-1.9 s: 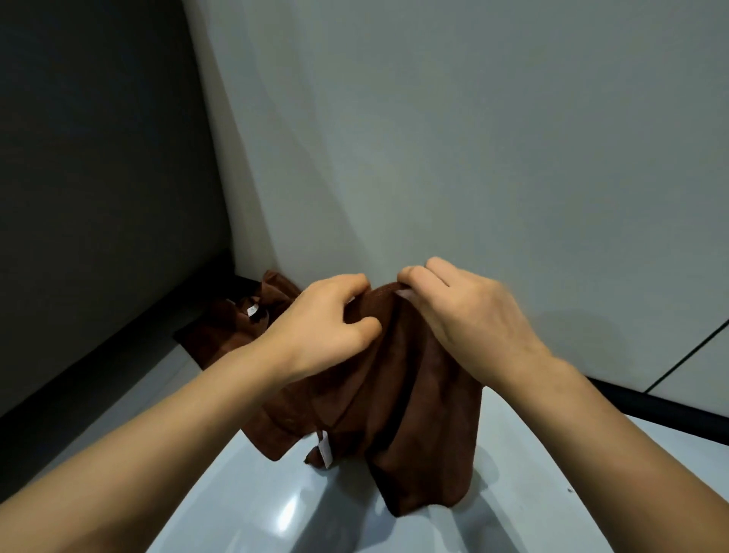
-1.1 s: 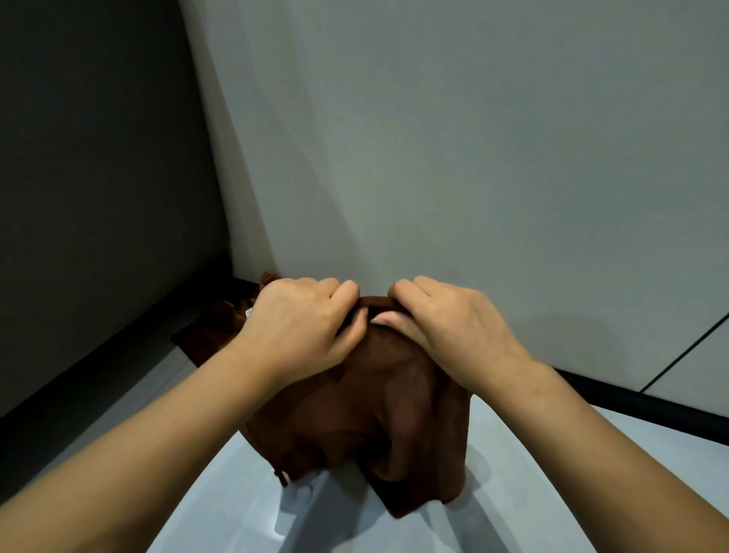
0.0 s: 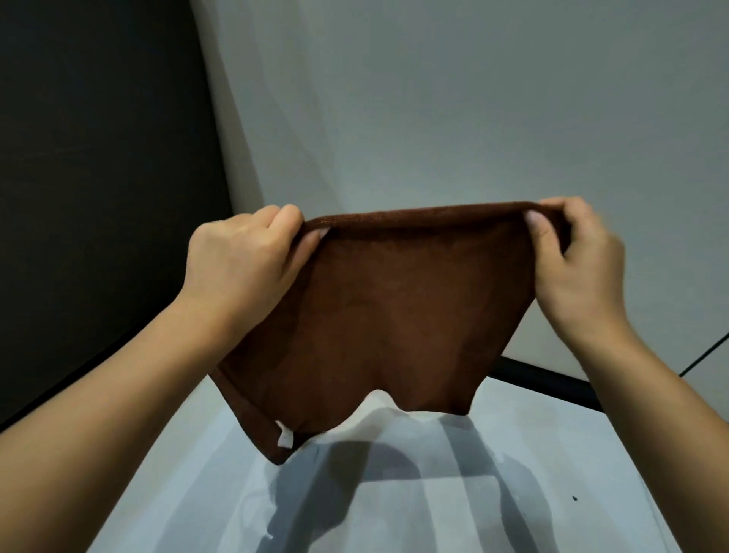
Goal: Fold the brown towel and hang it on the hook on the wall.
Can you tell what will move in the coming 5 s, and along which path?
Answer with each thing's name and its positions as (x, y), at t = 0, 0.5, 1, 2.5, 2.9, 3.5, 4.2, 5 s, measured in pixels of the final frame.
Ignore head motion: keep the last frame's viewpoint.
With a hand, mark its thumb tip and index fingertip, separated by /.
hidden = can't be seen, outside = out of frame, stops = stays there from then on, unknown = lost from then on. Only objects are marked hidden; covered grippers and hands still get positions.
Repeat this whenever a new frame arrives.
brown towel with white tag: (382, 314) (381, 352) (373, 340) (391, 360) (434, 379) (415, 413) (376, 346) hidden
left hand: (320, 224)/(286, 238) (316, 249)/(257, 271) (335, 254)/(286, 276) (369, 257)/(315, 279) (366, 290)/(377, 283) (395, 320)/(364, 329) (329, 291)/(330, 280) unknown
right hand: (533, 207)/(526, 208) (511, 244)/(522, 251) (515, 273)/(525, 276) (429, 256)/(468, 280) (406, 261)/(447, 280) (420, 317)/(465, 320) (413, 272)/(429, 279) unknown

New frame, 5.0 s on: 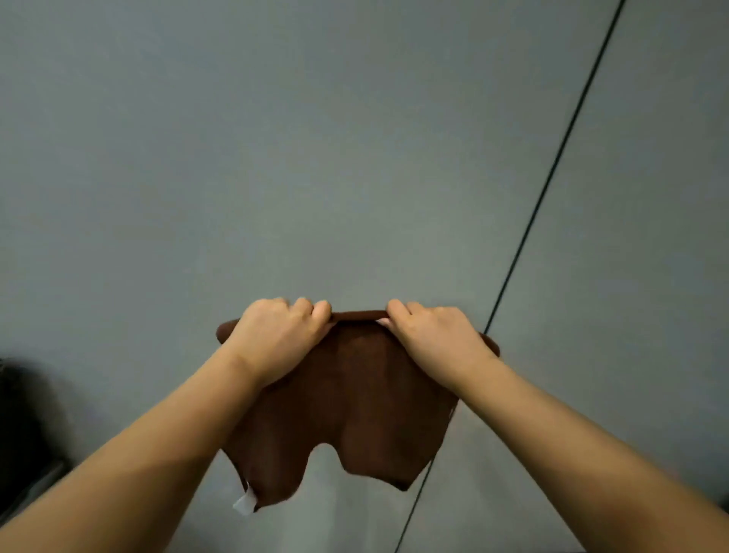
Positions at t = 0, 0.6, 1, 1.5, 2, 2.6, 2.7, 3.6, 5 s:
brown towel with white tag: (347, 393) outside hidden hidden hidden hidden hidden hidden hidden
left hand: (324, 315)/(298, 328) outside unknown

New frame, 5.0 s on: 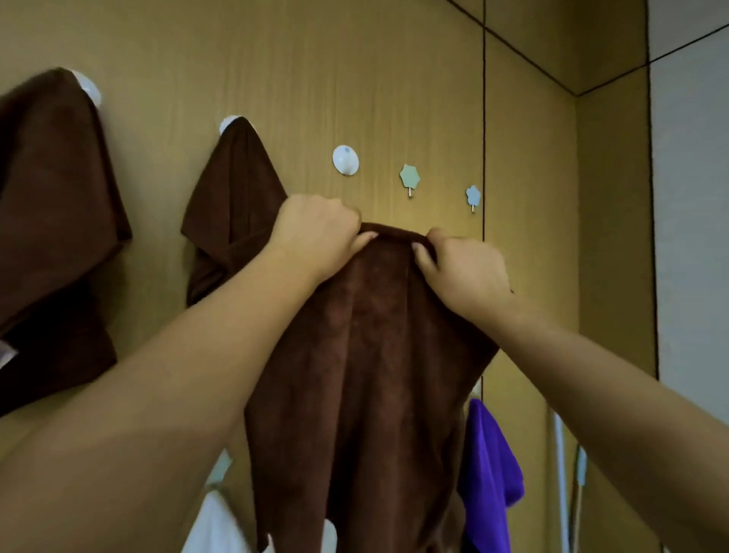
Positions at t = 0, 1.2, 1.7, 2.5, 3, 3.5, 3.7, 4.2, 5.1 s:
brown towel with white tag: (370, 388) (347, 242) (352, 248) (361, 260) (365, 266) (362, 266) (361, 267) (387, 266) (374, 254)
left hand: (383, 223)/(342, 221) (347, 137)/(322, 141) unknown
right hand: (415, 236)/(434, 250) (361, 146)/(369, 168) unknown

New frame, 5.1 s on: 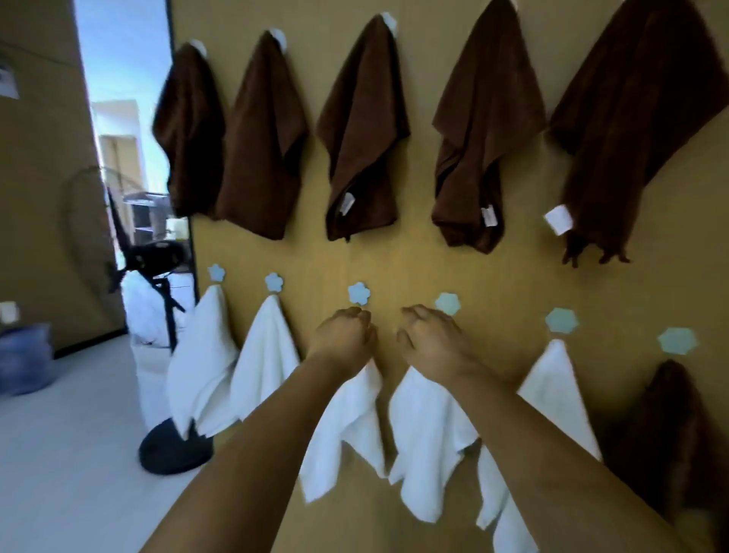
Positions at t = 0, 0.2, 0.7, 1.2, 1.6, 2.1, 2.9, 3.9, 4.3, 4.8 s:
left hand: (373, 319)/(364, 319) (234, 339)/(224, 345) outside outside unknown
right hand: (398, 321)/(400, 306) (260, 337)/(271, 329) outside outside unknown

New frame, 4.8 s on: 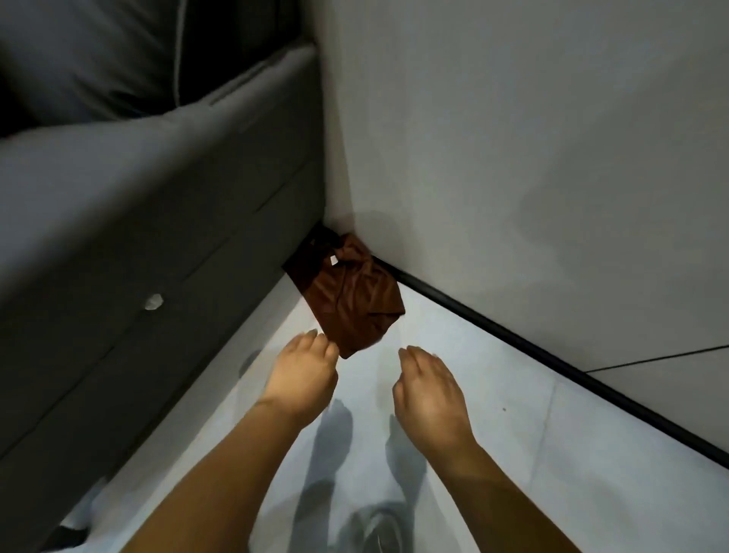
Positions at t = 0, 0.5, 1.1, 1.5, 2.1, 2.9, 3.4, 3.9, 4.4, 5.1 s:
brown towel with white tag: (367, 291) (367, 291) (367, 291) (365, 296) (366, 298) (388, 326) (377, 323) (361, 329) (360, 319) (355, 338)
left hand: (334, 375)/(332, 352) (330, 331)/(335, 313) (329, 336)/(335, 321) (326, 320)/(329, 307) (334, 319)/(337, 307) (388, 315)/(379, 317) (366, 309)/(364, 303) (359, 296)/(356, 301) (352, 288)/(355, 299) (363, 320)/(371, 312)
right hand: (390, 416)/(398, 376) (359, 333)/(359, 322) (348, 343)/(349, 340) (339, 331)/(346, 323) (357, 325)/(353, 332) (392, 308)/(397, 318) (389, 308)/(403, 318) (371, 319)/(388, 320) (385, 306)/(382, 309) (365, 317)/(373, 322)

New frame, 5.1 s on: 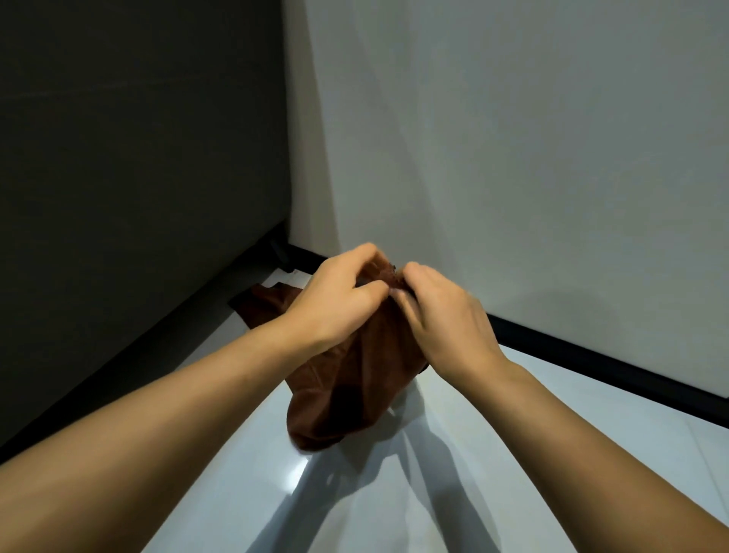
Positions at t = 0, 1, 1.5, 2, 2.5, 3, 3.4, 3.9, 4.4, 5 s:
brown towel with white tag: (362, 363) (340, 353) (333, 334) (336, 366) (366, 321) (391, 301) (397, 302) (389, 332) (403, 338) (406, 370)
left hand: (383, 285)/(393, 277) (306, 234)/(323, 253) (252, 202)/(277, 226) (289, 274)/(265, 270) (254, 220)/(236, 234) (188, 212)/(181, 241) (181, 209)/(178, 237) (159, 219)/(162, 252) (151, 221)/(153, 253) (195, 254)/(196, 288)
right hand: (386, 282)/(404, 290) (406, 311)/(403, 306) (446, 307)/(437, 307) (412, 335)/(459, 331) (530, 266)/(509, 245) (598, 266)/(591, 266) (623, 261)/(631, 285) (635, 367)/(626, 310) (701, 334)/(692, 342) (619, 333)/(621, 349)

